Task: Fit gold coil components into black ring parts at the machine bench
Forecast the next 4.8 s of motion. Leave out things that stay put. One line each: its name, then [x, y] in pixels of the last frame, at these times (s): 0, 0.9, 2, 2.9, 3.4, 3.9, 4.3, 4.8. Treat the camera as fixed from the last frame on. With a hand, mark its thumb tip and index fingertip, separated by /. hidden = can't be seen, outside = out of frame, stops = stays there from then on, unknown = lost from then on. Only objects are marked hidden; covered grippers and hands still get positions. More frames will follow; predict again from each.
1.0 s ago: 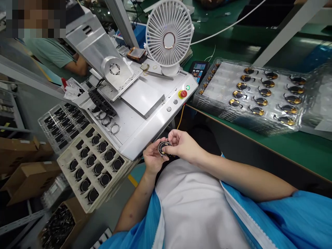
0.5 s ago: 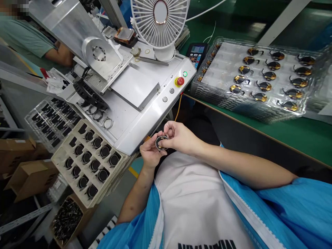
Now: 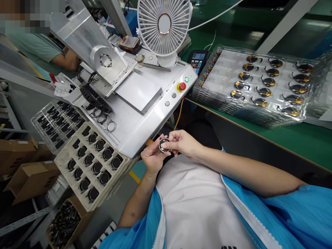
black ring with coil disc: [164, 145] [151, 143] outside hidden hidden hidden hidden hidden
black ring housing: hidden hidden hidden [84, 1] [76, 10] outside [191, 92] [184, 99]
black ring housing: [92, 138] [92, 138] [92, 138] [99, 151] [50, 133] outside outside outside
left hand: [170, 153]/[158, 139] [164, 146]/[146, 131] [169, 143]/[167, 134] [102, 148]/[102, 145] [60, 148]/[63, 146] outside/[67, 6] [96, 38]/[72, 1] [146, 143]/[142, 129]
right hand: [158, 148]/[172, 144] [147, 108]/[162, 109] outside unknown

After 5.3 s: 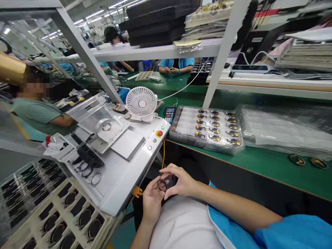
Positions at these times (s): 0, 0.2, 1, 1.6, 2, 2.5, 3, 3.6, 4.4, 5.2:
black ring housing: [162, 185] [161, 182] [157, 192] [167, 192] [163, 198] [154, 198] [166, 192] [167, 195] [154, 190] [153, 192]
black disc with gold coil: [201, 111] [201, 111] [201, 111] [161, 170] [159, 176] [148, 177] [152, 171] [161, 173] [156, 187] [153, 192]
left hand: [162, 191]/[159, 177] [162, 186]/[157, 175] [157, 195]/[154, 185] [168, 203]/[163, 174] [159, 208]/[157, 177] [151, 207]/[147, 179] [170, 202]/[158, 177] [170, 202]/[166, 184] [157, 200]/[149, 183] [157, 203]/[146, 186]
right hand: [165, 206]/[159, 174] [168, 184]/[160, 161] [196, 109]/[200, 111] [163, 171]/[159, 170] [162, 178]/[161, 182] [142, 136]/[145, 134] [149, 178]/[150, 174] [155, 179]/[160, 175] [151, 192]/[160, 185] [148, 197]/[157, 185]

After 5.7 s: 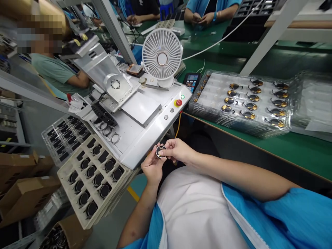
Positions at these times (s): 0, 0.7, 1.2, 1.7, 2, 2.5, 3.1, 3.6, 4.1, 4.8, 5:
black ring housing: [161, 151] [156, 154] [159, 152] [162, 151] [263, 115] hidden hidden hidden hidden hidden hidden
black ring housing: [66, 42] [66, 42] [66, 42] [66, 42] [66, 42] [66, 42] [66, 42] [73, 38] [90, 15] [184, 112] [182, 114]
black ring housing: [96, 150] [96, 150] [96, 150] [96, 150] [96, 150] [96, 150] [94, 154] [68, 158] [77, 53] [85, 47] [85, 47]
black disc with gold coil: [161, 151] [156, 154] [159, 152] [162, 151] [263, 115] hidden hidden hidden hidden hidden hidden
left hand: [165, 157]/[155, 146] [165, 156]/[151, 143] [167, 156]/[153, 142] [169, 156]/[157, 144] [172, 157]/[166, 146] [146, 165]/[145, 159] [95, 153]/[98, 153] [69, 170]/[73, 169] [81, 46]/[92, 58] [115, 109]/[103, 84] [151, 152]/[148, 142]
right hand: [154, 156]/[166, 151] [151, 134]/[163, 134] [158, 151]/[167, 152] [160, 152]/[167, 148] [260, 118]/[264, 122] unknown

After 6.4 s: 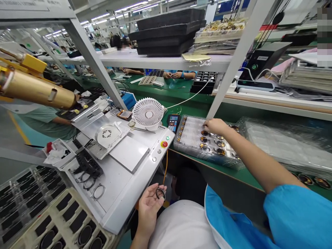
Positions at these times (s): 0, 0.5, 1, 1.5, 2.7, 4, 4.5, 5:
black ring housing: [160, 194] [170, 188] [153, 197] [162, 203] [151, 190] [155, 199] [143, 191] [148, 186]
black disc with gold coil: [205, 127] [173, 163] [150, 177] [153, 178] [159, 185] [156, 199] [143, 191] [148, 186]
left hand: [161, 196]/[157, 184] [170, 195]/[166, 172] [154, 205]/[150, 180] [169, 208]/[155, 181] [154, 200]/[146, 183] [161, 207]/[149, 194] [147, 195]/[141, 184] [155, 190]/[140, 175]
right hand: [206, 127]/[205, 128] [177, 161]/[173, 162] [150, 153]/[152, 153] [151, 179]/[152, 171] [155, 189]/[162, 186] [149, 203]/[162, 196] [146, 146]/[151, 147] [147, 187]/[156, 185]

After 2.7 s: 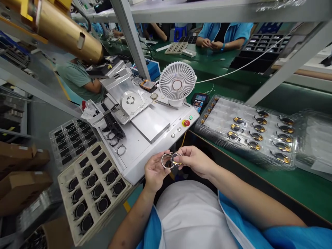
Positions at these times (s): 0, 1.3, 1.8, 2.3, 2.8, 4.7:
black ring housing: [167, 161] [169, 169] [158, 161] [163, 157] [167, 155] hidden
black disc with gold coil: [176, 158] [169, 169] [158, 161] [163, 157] [167, 155] hidden
left hand: [169, 170]/[163, 154] [173, 177]/[164, 164] [162, 164]/[157, 154] [170, 162]/[158, 145] [171, 161]/[161, 147] [85, 176]/[91, 174]
right hand: [172, 161]/[178, 160] [164, 171]/[175, 169] [166, 120]/[171, 122] [164, 157]/[173, 158] [164, 156]/[172, 154] [189, 99]/[189, 97]

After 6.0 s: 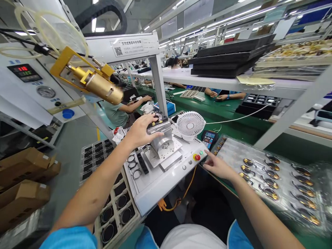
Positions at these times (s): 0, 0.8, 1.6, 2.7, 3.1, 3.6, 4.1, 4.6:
black ring housing: [205, 165] [197, 189] [193, 201] [183, 206] [182, 208] [173, 199] [175, 211] [192, 207]
black ring housing: [156, 120] [150, 117] hidden hidden hidden hidden hidden hidden
black disc with gold coil: [248, 162] [248, 162] [249, 160] [186, 182] [181, 178] [175, 180] [167, 182] [189, 180]
left hand: [164, 135]/[158, 120] [187, 201]/[187, 194] [196, 202]/[191, 191] [183, 217]/[184, 185] [181, 221]/[180, 182] [174, 208]/[173, 182] [178, 219]/[166, 186] [197, 224]/[190, 190]
right hand: [203, 165]/[202, 151] [197, 195]/[192, 170] [251, 161]/[249, 160] [187, 180]/[182, 176] [186, 179]/[181, 176] [182, 170]/[185, 173] [179, 171]/[183, 174] [189, 178]/[188, 180]

